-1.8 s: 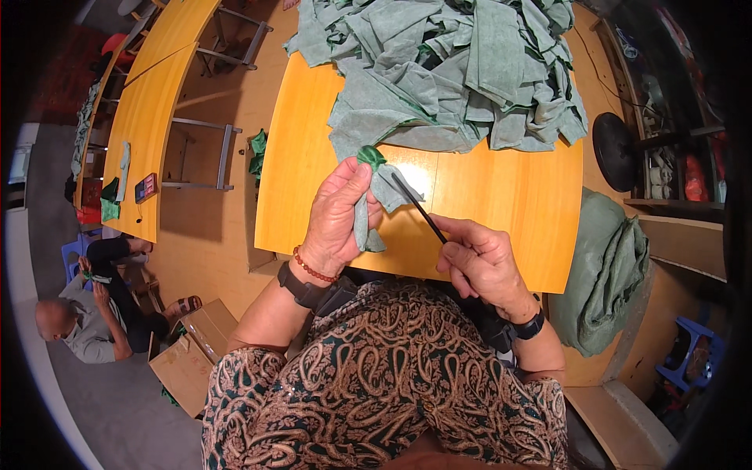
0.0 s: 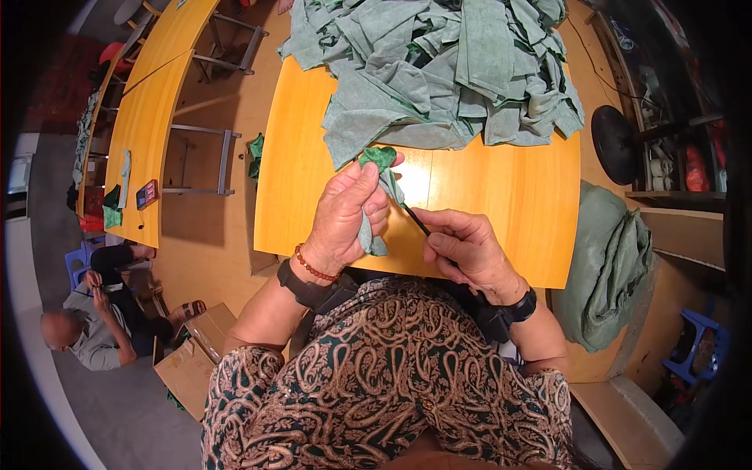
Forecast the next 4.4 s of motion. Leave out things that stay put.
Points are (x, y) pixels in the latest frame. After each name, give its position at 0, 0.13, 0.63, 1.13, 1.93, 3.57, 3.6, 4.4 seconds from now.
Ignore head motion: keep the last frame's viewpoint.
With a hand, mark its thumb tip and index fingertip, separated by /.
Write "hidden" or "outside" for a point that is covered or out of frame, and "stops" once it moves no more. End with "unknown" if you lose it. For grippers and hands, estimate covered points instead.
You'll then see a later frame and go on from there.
green fabric piece with grey backing: (380, 188) (388, 190) (366, 180) (375, 183) (379, 179) (394, 193) (394, 191) (391, 198)
thin black rod: (417, 221) (412, 212) (423, 237) (424, 228) (424, 234) (422, 222) (422, 222) (423, 229)
left hand: (371, 165)/(402, 164) (389, 179)/(417, 179) (356, 165)/(376, 167) (370, 169)/(395, 169) (371, 171)/(403, 168) (387, 184)/(391, 177) (385, 180)/(390, 173) (367, 183)/(378, 185)
right hand: (433, 239)/(415, 215) (430, 232)/(413, 215) (437, 250)/(422, 234) (437, 242)/(422, 228) (439, 248)/(423, 234) (433, 235)/(425, 227) (433, 236)/(425, 228) (438, 241)/(429, 236)

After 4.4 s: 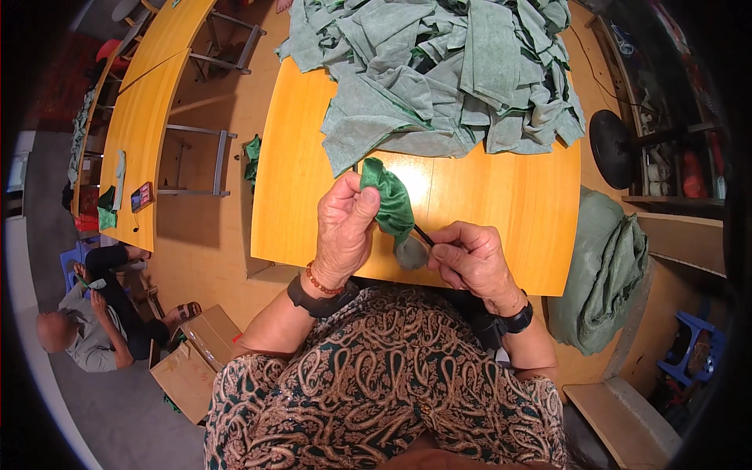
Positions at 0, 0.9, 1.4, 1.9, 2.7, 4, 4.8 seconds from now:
green fabric piece with grey backing: (392, 207) (401, 215) (400, 214) (409, 216) (399, 210) (404, 220) (402, 221)
thin black rod: (423, 236) (427, 237) (429, 237) (439, 245) stops
left hand: (368, 192)/(379, 193) (381, 206)/(397, 204) (376, 190)/(370, 191) (384, 188)/(378, 183) (364, 185)/(362, 177) (393, 206)/(404, 191) (393, 215)/(392, 194)

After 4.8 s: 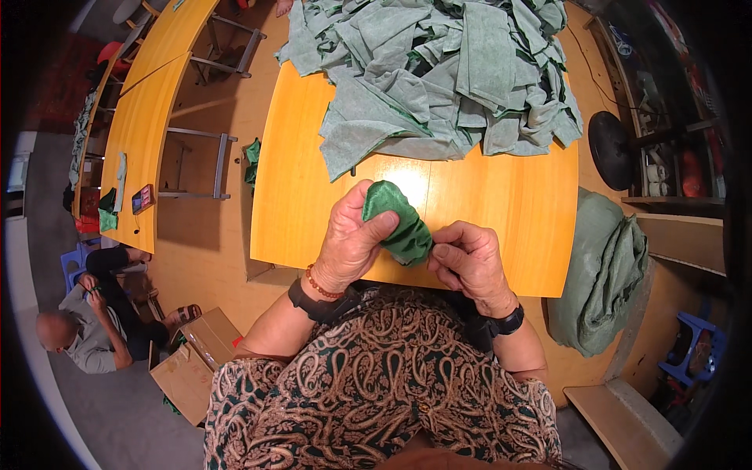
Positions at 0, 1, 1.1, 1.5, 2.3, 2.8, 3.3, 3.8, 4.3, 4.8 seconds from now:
green fabric piece with grey backing: (399, 222) (410, 223) (412, 226) (357, 183) (378, 222) (432, 231) (440, 237) (384, 205) (380, 228) (387, 208)
thin black rod: (431, 246) (402, 224) (395, 221) (447, 231) (432, 228) (464, 227) (446, 203) (435, 205) (410, 196) (410, 196)
left hand: (391, 216)/(390, 195) (422, 224)/(423, 220) (428, 228)/(429, 226) (332, 163)/(358, 166) (343, 203)/(347, 189) (382, 208)/(383, 168) (403, 221)/(405, 212) (378, 205)/(374, 198) (382, 205)/(381, 205) (383, 218)/(378, 201)
right hand: (436, 250)/(430, 245) (437, 249)/(433, 248) (431, 249)/(429, 250) (461, 249)/(453, 245) (423, 255)/(427, 247) (454, 258)/(453, 251) (448, 218)/(427, 205) (408, 215)/(411, 200) (395, 212)/(398, 214) (396, 216)/(401, 218)

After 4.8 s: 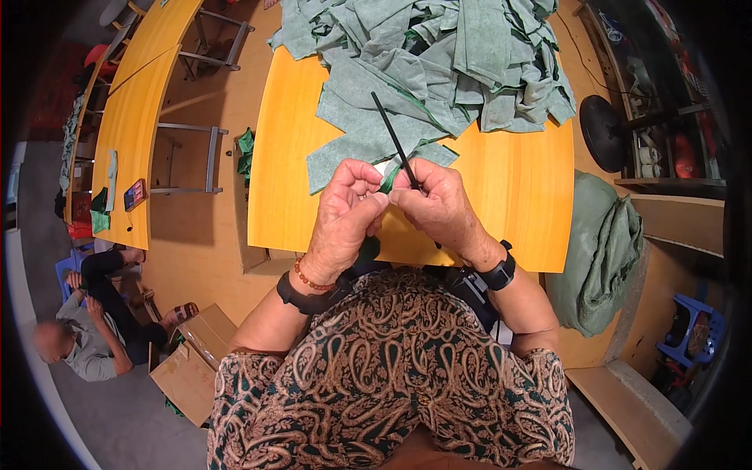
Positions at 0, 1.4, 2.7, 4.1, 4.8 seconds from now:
green fabric piece with grey backing: (385, 186) (387, 185) (390, 209) (379, 184) (372, 186)
thin black rod: (409, 173) (420, 219) (419, 224) (436, 215) (431, 222)
left hand: (382, 196)/(376, 179) (373, 156)/(402, 163) (373, 160)/(404, 171) (368, 168)/(376, 160) (370, 186)/(369, 163)
right hand: (395, 194)/(401, 196) (430, 223)/(412, 218) (427, 229)/(413, 226) (451, 226)/(437, 222) (442, 234)/(429, 228)

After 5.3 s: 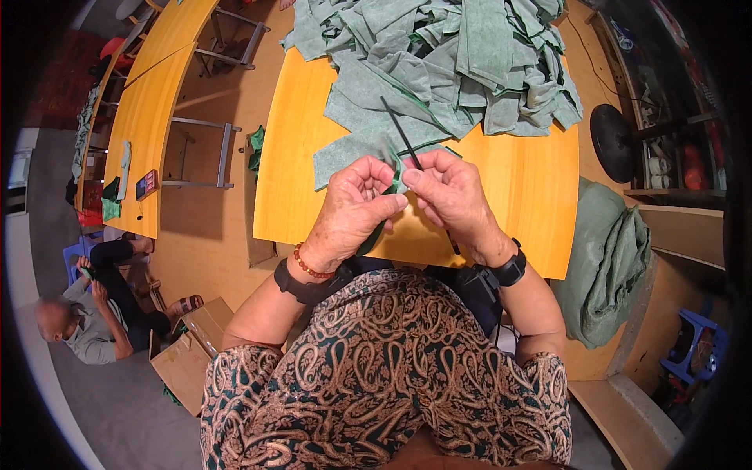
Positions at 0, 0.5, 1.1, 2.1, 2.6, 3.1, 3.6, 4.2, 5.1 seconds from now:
green fabric piece with grey backing: (394, 183) (395, 187) (392, 180) (386, 183) (395, 182) (366, 179) (368, 182) (369, 182) (389, 176)
thin black rod: (419, 170) (440, 163) (440, 156) (426, 211) (415, 223) (427, 222) (434, 223) (431, 216) (420, 217)
left hand: (402, 201)/(394, 180) (397, 197)/(390, 183) (385, 187)/(383, 180) (379, 166)/(384, 169) (375, 176)/(382, 166) (354, 167)/(368, 157) (353, 165)/(364, 158) (360, 169)/(368, 165) (372, 168)/(378, 164)
right hand: (409, 175)/(408, 175) (421, 161)/(426, 168) (424, 159)/(424, 165) (450, 225)/(432, 210) (430, 228)/(414, 219) (442, 232)/(426, 221) (451, 234)/(431, 224) (447, 227)/(429, 216) (433, 225)/(417, 218)

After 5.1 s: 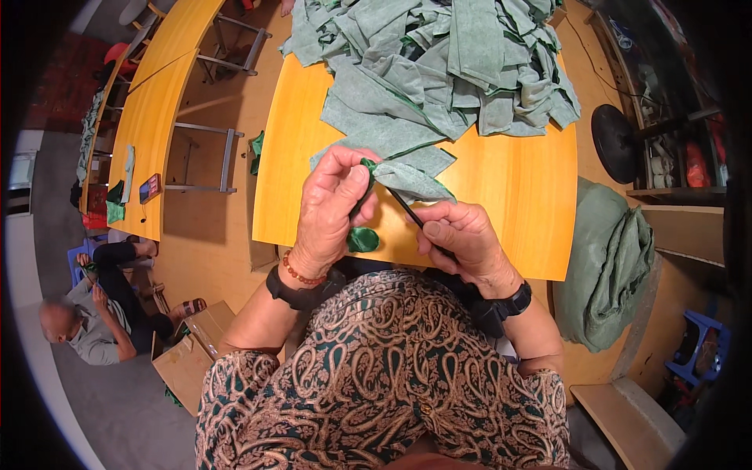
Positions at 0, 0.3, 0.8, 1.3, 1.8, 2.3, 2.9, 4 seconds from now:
green fabric piece with grey backing: (382, 177) (384, 169) (378, 163) (377, 167) (377, 177) (365, 168) (362, 185) (356, 175)
thin black rod: (415, 219) (408, 218) (409, 217) (434, 228) (416, 227) (401, 224) (424, 230) (419, 230)
left hand: (364, 169)/(371, 165) (384, 174)/(384, 161) (364, 166)/(353, 156) (358, 166)/(355, 158) (357, 173)/(352, 163) (355, 170)/(345, 163) (350, 162)/(351, 157) (340, 160)/(344, 159)
right hand: (427, 226)/(412, 220) (423, 225)/(404, 219) (421, 224)/(402, 213) (448, 245)/(429, 222) (426, 241)/(407, 217) (410, 239)/(390, 212) (437, 250)/(417, 223) (433, 248)/(412, 226)

